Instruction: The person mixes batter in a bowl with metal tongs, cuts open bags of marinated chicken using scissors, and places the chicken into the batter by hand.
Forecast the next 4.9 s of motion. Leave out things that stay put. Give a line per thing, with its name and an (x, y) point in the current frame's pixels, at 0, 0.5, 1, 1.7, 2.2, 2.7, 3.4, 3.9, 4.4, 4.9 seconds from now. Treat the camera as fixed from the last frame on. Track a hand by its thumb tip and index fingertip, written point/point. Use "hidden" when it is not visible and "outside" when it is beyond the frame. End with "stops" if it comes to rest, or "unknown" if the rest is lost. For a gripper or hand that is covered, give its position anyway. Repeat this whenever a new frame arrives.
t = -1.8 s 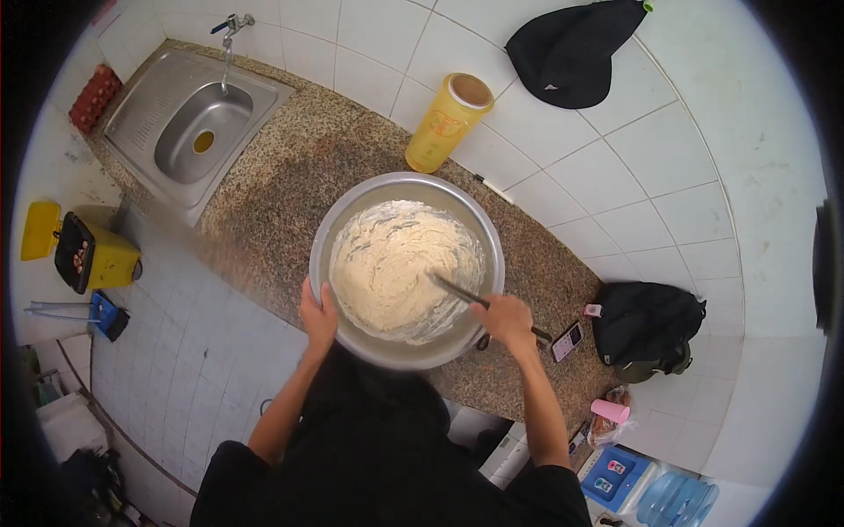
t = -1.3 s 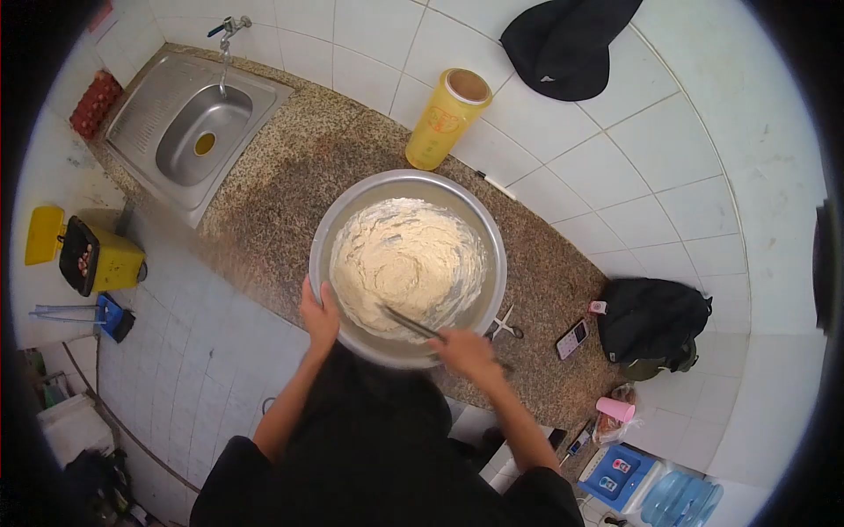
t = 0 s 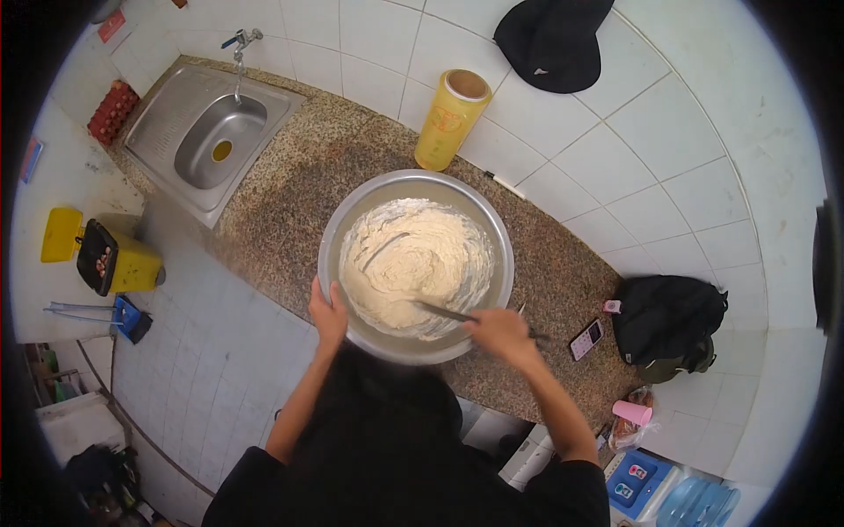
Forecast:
large metal bowl of batter: (415, 266) (417, 268) (418, 270) (405, 272) (333, 231) (272, 170) (271, 125) (277, 129) (272, 128) (262, 124)
metal tongs: (462, 318) (422, 302) (431, 280) (472, 230) (415, 181) (348, 186) (299, 126) (306, 130) (305, 130) (295, 125)
left hand: (334, 284)/(324, 271) (334, 283)/(322, 271) (334, 285)/(321, 273) (320, 279)/(313, 268) (269, 214)/(269, 207) (217, 181)/(222, 180) (208, 107)/(204, 107) (272, 33)/(269, 19) (222, 55)/(221, 52) (214, 112)/(222, 114)
right hand: (466, 325)/(472, 320) (442, 311)/(446, 312) (445, 302)/(452, 299) (473, 238)/(485, 230) (424, 185)/(435, 183) (338, 205)/(366, 208) (289, 141)/(316, 143) (296, 148)/(320, 148) (297, 147)/(321, 146) (287, 135)/(310, 141)

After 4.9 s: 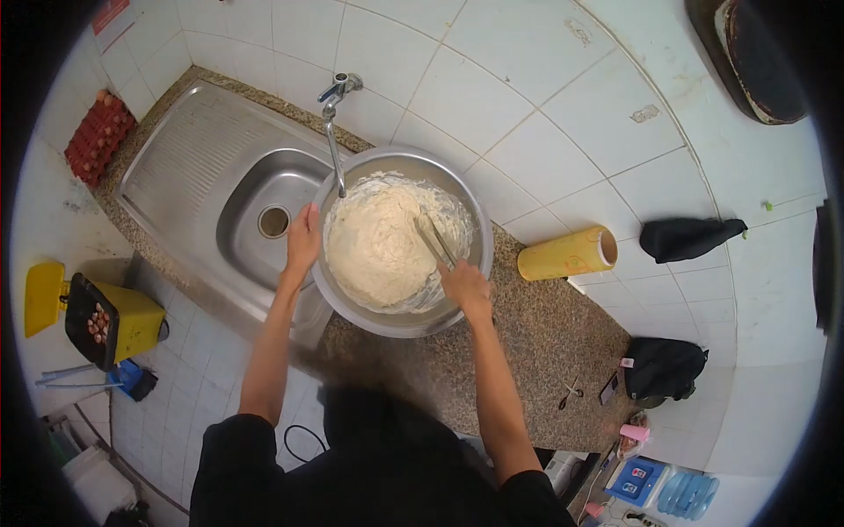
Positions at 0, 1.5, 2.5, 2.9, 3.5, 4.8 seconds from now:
large metal bowl of batter: (400, 242) (420, 286) (443, 305) (433, 317) (429, 319) (447, 314)
metal tongs: (440, 248) (474, 322) (442, 294) (498, 347) (466, 361) (478, 311)
left hand: (313, 207)/(317, 204) (355, 318)/(345, 314) (368, 323)/(362, 323) (354, 335)/(346, 328) (348, 326)/(339, 317) (368, 322)/(363, 316)
right hand: (440, 265)/(460, 270) (480, 332)/(494, 332) (454, 313)/(465, 320) (501, 353)/(517, 352) (474, 367)/(488, 368) (483, 328)/(491, 336)

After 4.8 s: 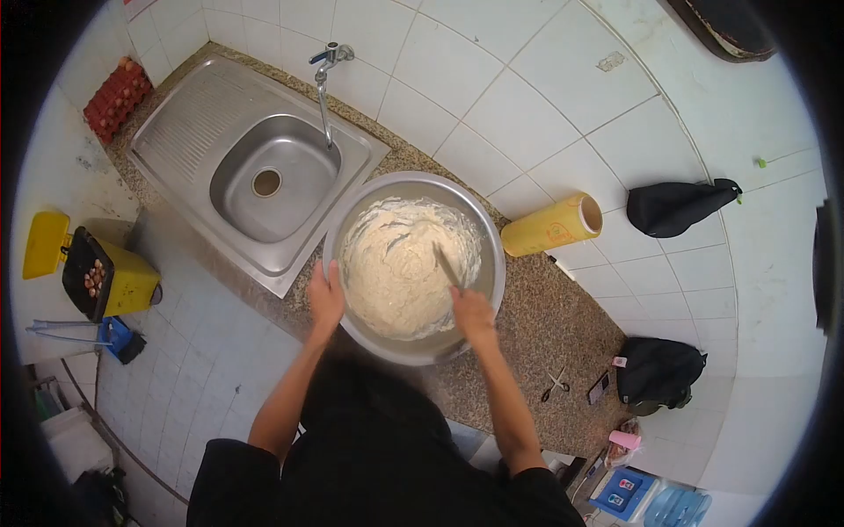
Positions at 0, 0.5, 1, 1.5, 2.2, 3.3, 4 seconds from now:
metal tongs: (451, 274) (483, 287) (440, 332) (434, 269) (420, 297) (417, 308) (453, 325)
right hand: (455, 291)/(465, 305) (482, 297)/(496, 307) (443, 337)/(462, 341) (441, 286)/(457, 300) (430, 309)/(445, 319) (429, 314)/(445, 321) (451, 327)/(475, 333)

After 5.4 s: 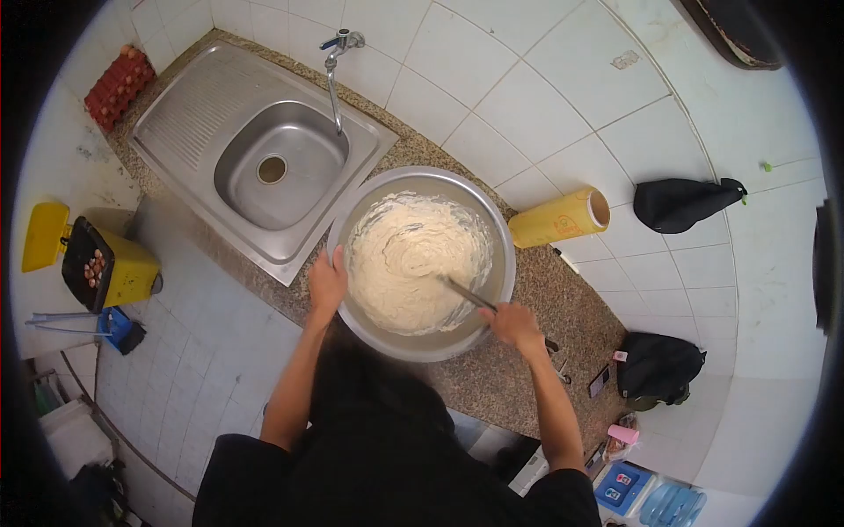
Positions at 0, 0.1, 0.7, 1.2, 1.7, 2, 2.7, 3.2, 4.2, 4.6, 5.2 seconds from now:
large metal bowl of batter: (422, 263) (421, 263) (420, 264) (421, 263) (421, 263) (421, 262) (420, 262) (419, 259) (423, 267) (423, 283) (425, 319)
metal tongs: (480, 300) (468, 278) (425, 273) (413, 289) (429, 264) (473, 263) (428, 301) (424, 266) (455, 296) (424, 321) (416, 341)
right hand: (478, 308)/(493, 318) (471, 295)/(484, 307) (441, 293)/(454, 305) (428, 302)/(444, 307) (440, 289)/(455, 293) (470, 290)/(489, 293) (439, 310)/(459, 316) (428, 287)/(446, 299) (440, 331)/(452, 321) (409, 349)/(464, 340) (444, 398)/(450, 393)

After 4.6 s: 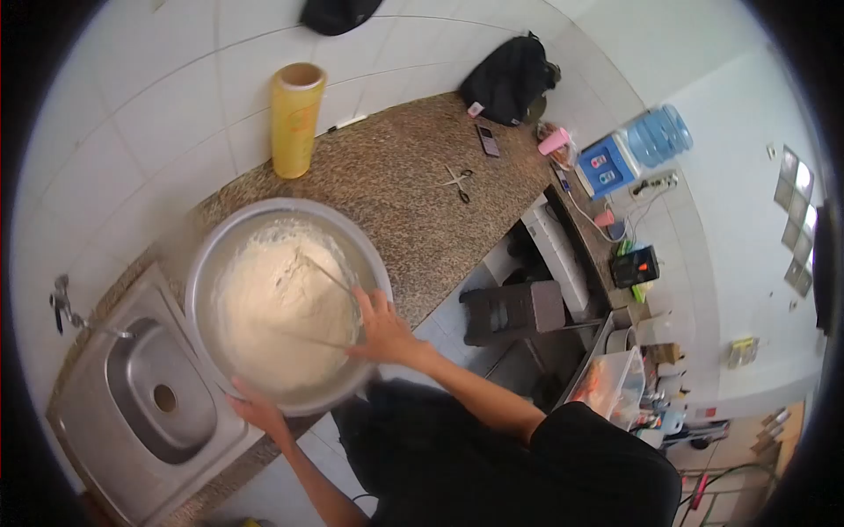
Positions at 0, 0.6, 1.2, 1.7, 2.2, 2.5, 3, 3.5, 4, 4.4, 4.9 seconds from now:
large metal bowl of batter: (289, 306) (323, 319) (367, 295) stops
metal tongs: (332, 310) (365, 326) stops
clear plastic tub with yellow latches: (609, 389) (609, 389) (609, 389) (608, 402) (611, 403) (614, 401) (613, 400) (621, 386) (627, 364) (626, 351) (631, 353)
metal pot with brown residue: hidden (626, 346) (626, 346) (626, 346) (626, 346) (626, 346) (647, 367) (675, 386) (662, 327) (642, 314) (641, 312)
left hand: (233, 381)/(228, 381) (239, 383)/(225, 383) (287, 367)/(260, 377) (353, 318)/(319, 319) (623, 406)/(634, 389) (618, 424)/(621, 409) (619, 422)/(619, 412) (628, 409)/(629, 404) (642, 390)/(640, 388) (646, 381)/(643, 379) (582, 358)/(581, 356)
right hand: (348, 350)/(360, 288) (416, 325)/(416, 313) (583, 421)/(580, 425) (606, 432)/(604, 433) (619, 447)/(612, 451) (650, 397)/(645, 399) (646, 378)/(648, 380) (663, 408)/(665, 409) (660, 341)/(661, 343) (645, 329)/(642, 330) (633, 379)/(631, 380)

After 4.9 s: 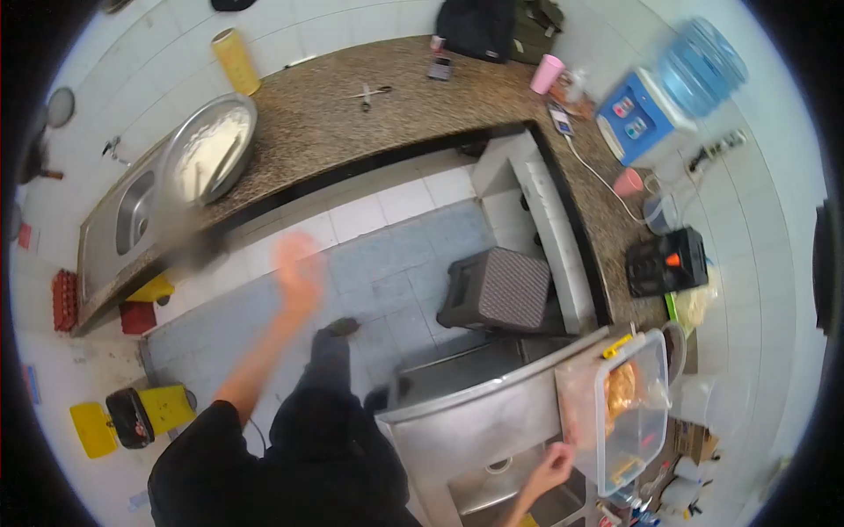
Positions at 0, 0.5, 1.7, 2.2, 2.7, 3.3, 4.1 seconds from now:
large metal bowl of batter: (208, 149) (211, 152) (478, 421) (482, 467) (487, 462) (495, 454) (495, 454)
black-handled scissors: (371, 95) (371, 95) (371, 95) (371, 95) (383, 91) (398, 86) hidden
plastic bag of marinated chicken: (622, 385) (622, 385) (622, 385) (622, 385) (622, 392) (622, 401) (632, 422)
left hand: (318, 264)/(312, 257) (167, 183)/(170, 193) (423, 371)/(416, 364) (474, 250)/(478, 247) unknown
right hand: (561, 446)/(560, 447) (286, 144)/(305, 138) (483, 497)/(480, 503) (482, 504)/(476, 509) unknown

